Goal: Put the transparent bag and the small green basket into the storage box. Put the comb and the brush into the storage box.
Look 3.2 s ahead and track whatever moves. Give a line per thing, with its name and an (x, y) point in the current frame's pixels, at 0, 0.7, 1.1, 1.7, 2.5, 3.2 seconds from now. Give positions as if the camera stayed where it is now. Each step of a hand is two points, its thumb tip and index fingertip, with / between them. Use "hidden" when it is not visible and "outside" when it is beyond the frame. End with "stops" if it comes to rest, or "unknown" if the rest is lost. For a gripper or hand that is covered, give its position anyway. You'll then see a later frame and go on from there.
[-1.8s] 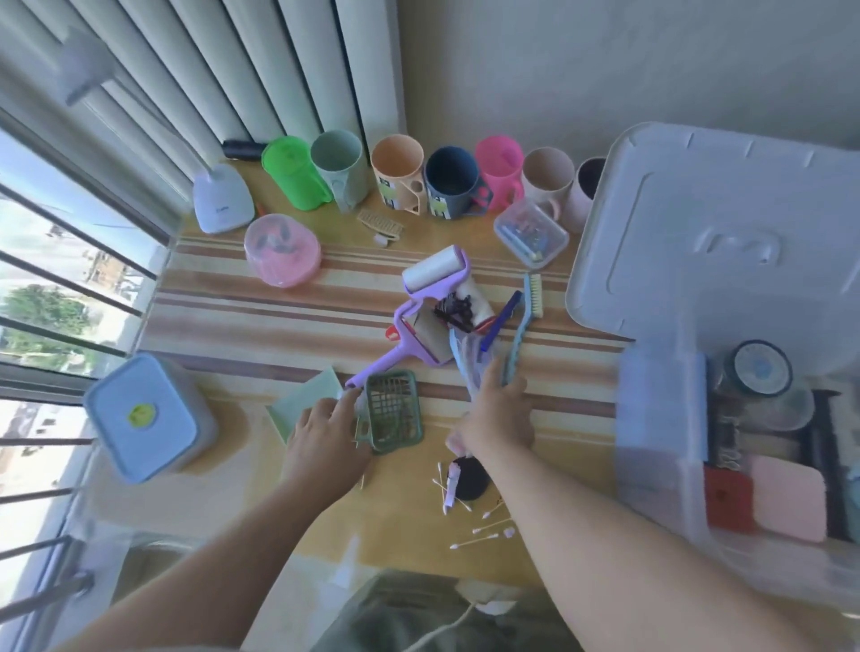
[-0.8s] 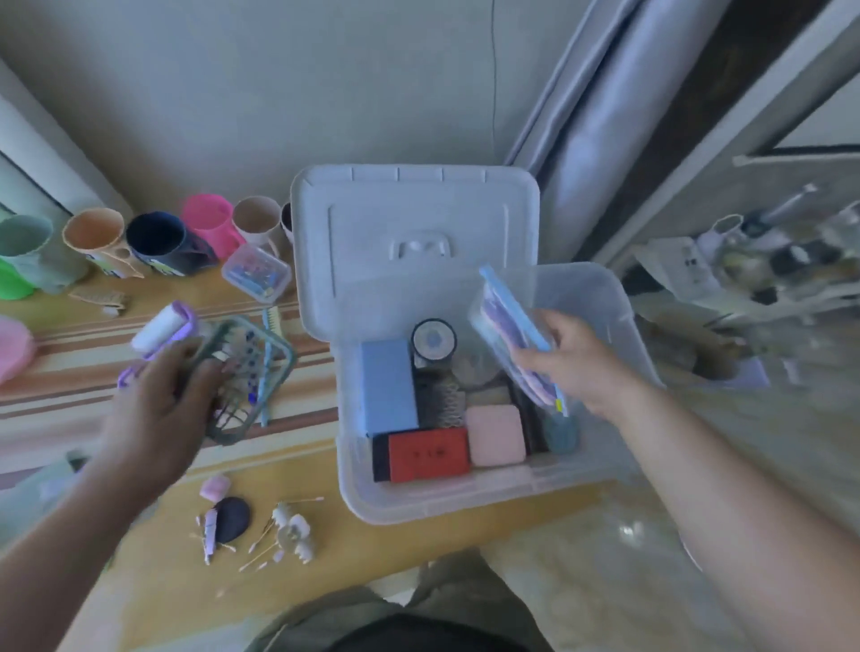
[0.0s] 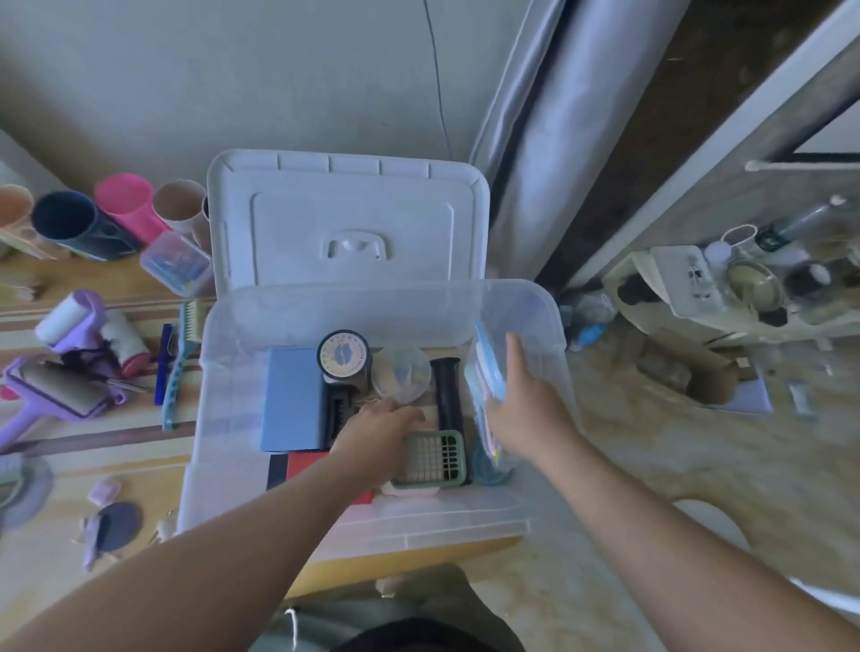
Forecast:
white comb-like hair claw: (167, 528) (167, 528) (167, 528) (147, 510) (102, 469) hidden
small green brush with white bristles: hidden outside outside outside outside (301, 442)
left hand: (400, 443)/(421, 424) (277, 487)/(293, 486) (52, 482)/(45, 441) outside outside (300, 432)/(294, 383)
right hand: (494, 395)/(511, 327) (484, 431)/(485, 385) (248, 393)/(233, 370) (162, 553)/(162, 518) (69, 459)/(65, 412) (412, 425)/(394, 421)

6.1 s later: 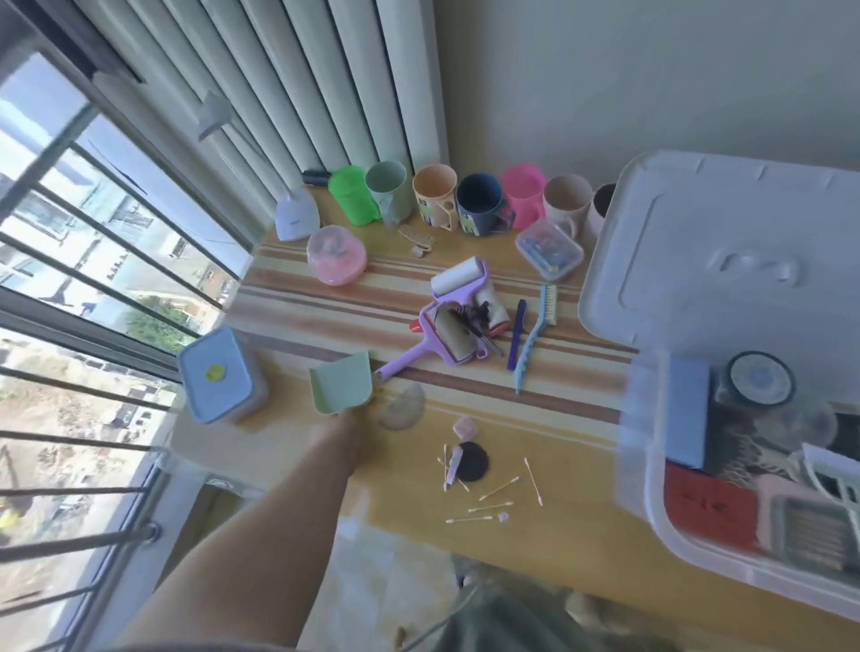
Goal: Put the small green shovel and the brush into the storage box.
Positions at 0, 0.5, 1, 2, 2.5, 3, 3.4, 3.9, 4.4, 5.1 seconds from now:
small green brush with white bristles: hidden (857, 498) (859, 463) outside outside outside outside outside outside outside
small green dustpan: hidden (369, 313) (743, 375) (843, 428) outside outside outside outside (850, 450) outside

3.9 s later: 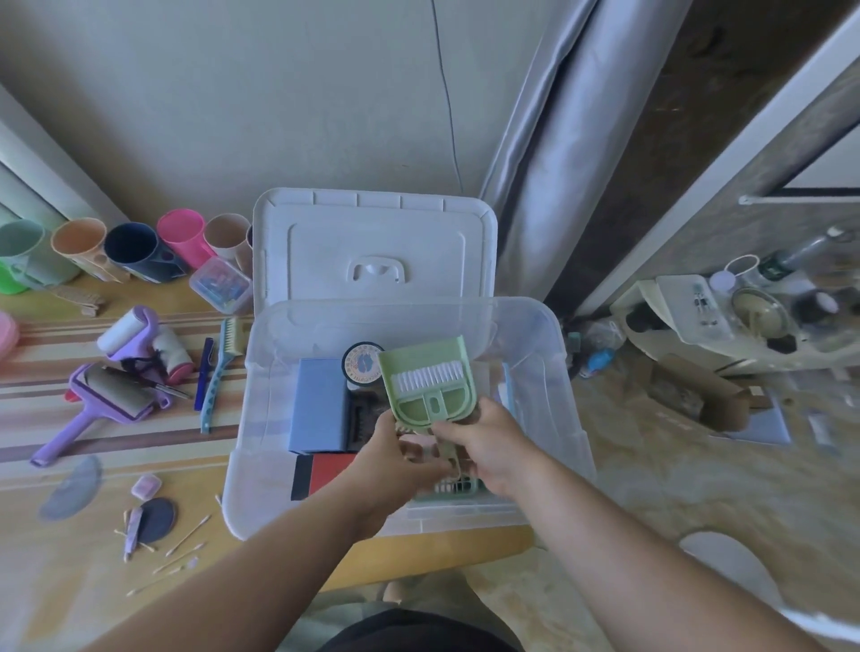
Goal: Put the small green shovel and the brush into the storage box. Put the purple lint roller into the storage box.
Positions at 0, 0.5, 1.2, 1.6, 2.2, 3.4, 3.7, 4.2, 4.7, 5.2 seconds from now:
small green brush with white bristles: (434, 399) (457, 411) (465, 413) stops
small green dustpan: (427, 383) (456, 396) (465, 396) stops
purple lint roller with dirty grey roll: (110, 395) (110, 395) (110, 395) (110, 395) (98, 408) (172, 317) (402, 358) (306, 460) (325, 472) (325, 472)
purple lint roller with white roll: (126, 333) (126, 333) (126, 333) (126, 333) (126, 333) (18, 279) (171, 401) (269, 398) (348, 440) (369, 461)
left hand: (456, 468)/(425, 420) (358, 431)/(346, 396) (277, 454)/(277, 404) (48, 456)/(56, 421) (74, 470)/(66, 476) (38, 295)/(16, 237) (189, 373)/(185, 320) (279, 381)/(267, 332) (353, 426)/(349, 380) (321, 480)/(329, 428)
right hand: (432, 424)/(436, 404) (453, 431)/(468, 419) (411, 439)/(406, 392) (131, 417)/(112, 396) (52, 438)/(109, 406) (163, 375)/(153, 311) (419, 399)/(412, 369) (351, 475)/(332, 453) (409, 457)/(398, 433) (399, 472)/(409, 464)

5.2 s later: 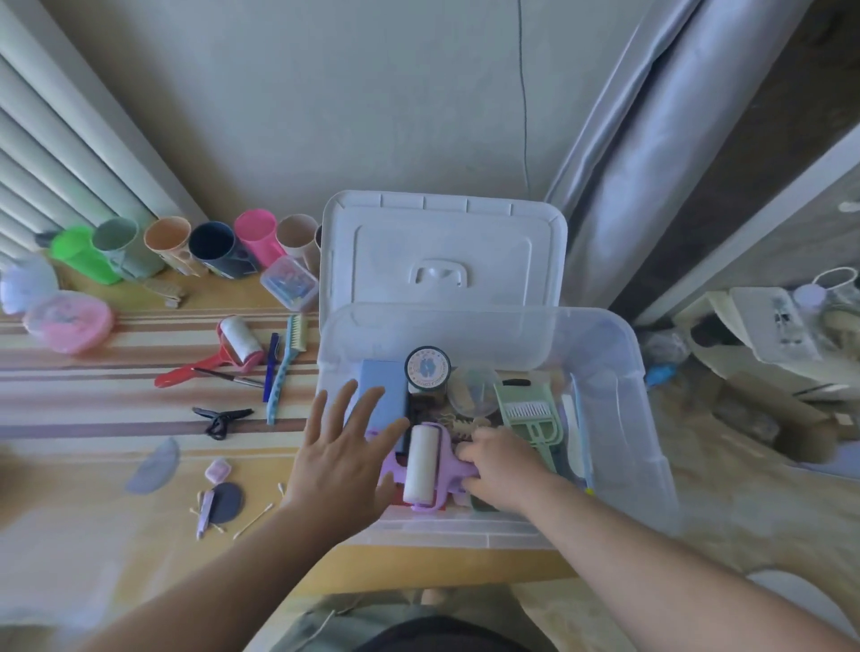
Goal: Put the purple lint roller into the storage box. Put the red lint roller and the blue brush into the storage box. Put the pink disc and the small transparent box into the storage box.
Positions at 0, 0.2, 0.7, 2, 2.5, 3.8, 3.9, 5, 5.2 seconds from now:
red lint roller: (238, 344) (238, 344) (238, 344) (203, 283) (438, 374) (515, 474) stops
long light-blue brush: (286, 360) (286, 360) (286, 360) (305, 290) (516, 390) (488, 368) stops
small transparent box with colorful contents: (290, 284) (290, 284) (290, 284) (290, 284) (290, 284) (290, 284) (290, 284) (260, 294) (239, 322)
left hand: (386, 483)/(394, 432) (379, 473)/(381, 416) (191, 379)/(191, 346) (131, 357)/(149, 349) (347, 431)/(362, 415) (332, 414)/(341, 395) (272, 423)/(282, 408) (102, 377)/(97, 345) (83, 318)/(42, 280)
right hand: (460, 481)/(469, 474) (465, 483)/(480, 479) (293, 367)/(286, 349) (312, 357)/(300, 347) (578, 409)/(559, 398) (465, 420)/(464, 384) (421, 401)/(413, 374) (266, 324)/(285, 286) (248, 356)/(262, 318)

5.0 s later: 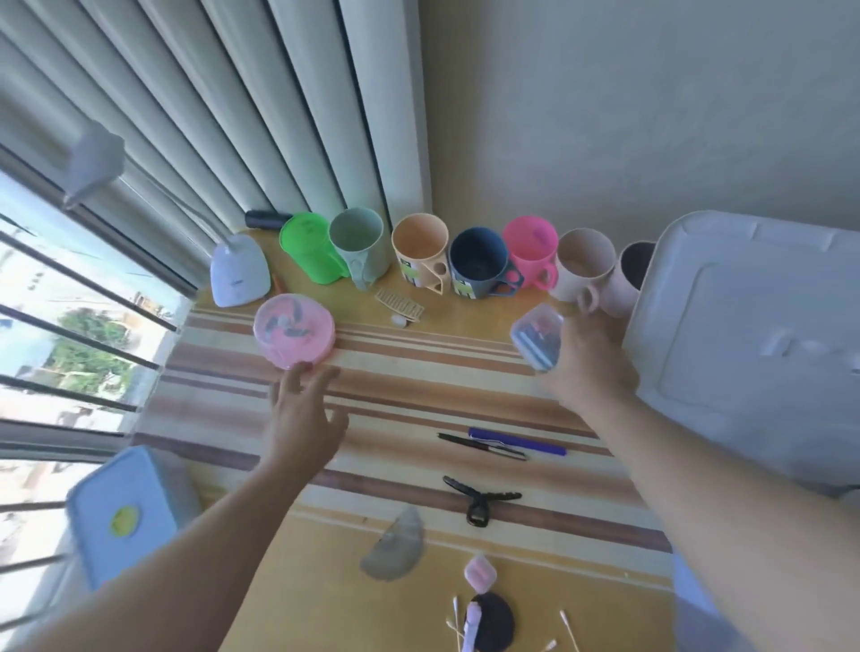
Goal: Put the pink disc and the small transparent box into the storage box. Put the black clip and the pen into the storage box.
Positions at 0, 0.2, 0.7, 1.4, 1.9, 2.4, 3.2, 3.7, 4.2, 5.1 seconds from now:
round pink container: (294, 331) (303, 329) (333, 404) outside outside outside outside stops
small transparent box with colorful contents: (540, 337) (517, 376) (523, 408) outside outside hidden hidden outside stops
tiny pink square case: (480, 573) (480, 573) (480, 573) (480, 573) (480, 573) (480, 573) (480, 573) (480, 573) (518, 605) outside
clear semicircular protractor: (395, 544) (395, 544) (395, 544) (395, 544) (395, 544) (395, 544) (395, 544) (395, 544) (417, 551) (430, 566)
left hand: (339, 417)/(332, 373) (321, 337)/(281, 284) (351, 400)/(321, 366) outside outside outside outside (464, 596)/(489, 561) (407, 566)/(388, 539) (472, 531)/(465, 497)
right hand: (539, 378)/(566, 329) (517, 420)/(536, 370) (528, 457)/(542, 396) outside outside outside outside (814, 616)/(761, 569) (493, 626)/(485, 574) outside

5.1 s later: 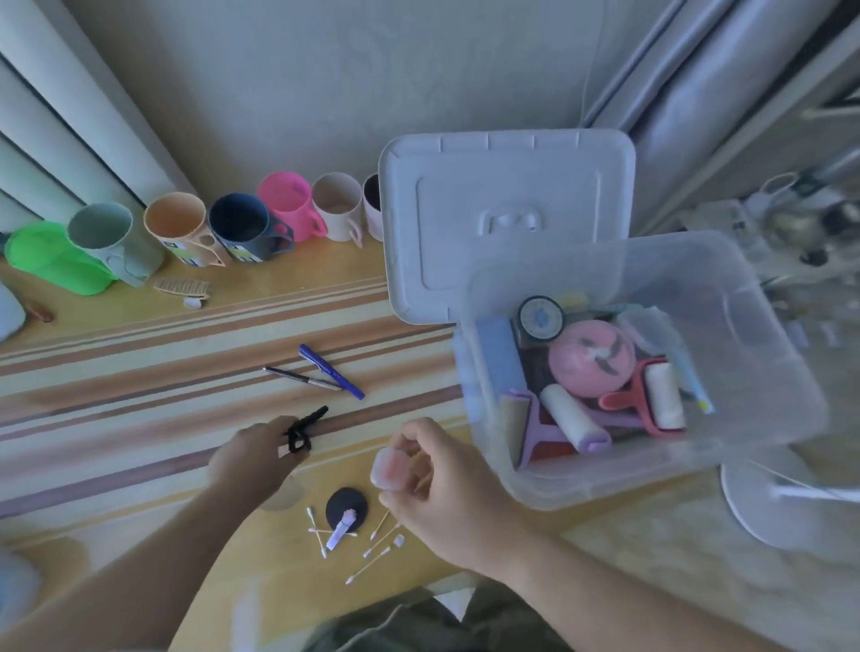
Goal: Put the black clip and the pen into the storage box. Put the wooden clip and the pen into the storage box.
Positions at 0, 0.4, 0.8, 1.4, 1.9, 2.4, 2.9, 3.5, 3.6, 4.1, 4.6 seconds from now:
tiny pink square case: (391, 469) (536, 376) (497, 376) (497, 376) (497, 376) (497, 376) hidden hidden hidden hidden hidden
black hair claw clip: (304, 429) (389, 366) (511, 334) (549, 342) (546, 351) (542, 360) (538, 369) stops
clear semicircular protractor: (284, 489) (373, 445) (503, 416) (537, 409) (546, 378) (494, 346) hidden hidden hidden hidden hidden
pair of pens, blue and black: (318, 375) (318, 375) (318, 375) (318, 375) (318, 375) (318, 375) (312, 368) (300, 411) (313, 396) (538, 335) (527, 468)
beige wooden-looking hair clip: (183, 289) (183, 289) (183, 289) (183, 289) (183, 289) (183, 289) (183, 289) (240, 322) (251, 329) (325, 371) (543, 357)
left hand: (307, 445)/(298, 424) (414, 396)/(396, 366) (541, 362)/(519, 327) (547, 360)/(544, 349) (534, 350)/(557, 321) (370, 466)/(388, 429) (216, 376)/(214, 332) (183, 320)/(191, 309) (192, 334)/(197, 317) (322, 369)/(327, 355) (535, 329)/(543, 320)
right hand: (387, 488)/(392, 461) (545, 385)/(541, 372) (536, 369)/(508, 343) (560, 351)/(562, 323) (567, 356)/(562, 360) (529, 362)/(508, 350) (333, 379)/(330, 365) (331, 415)/(319, 399) (321, 409)/(321, 403) (548, 349)/(549, 354) (574, 454)/(565, 461)

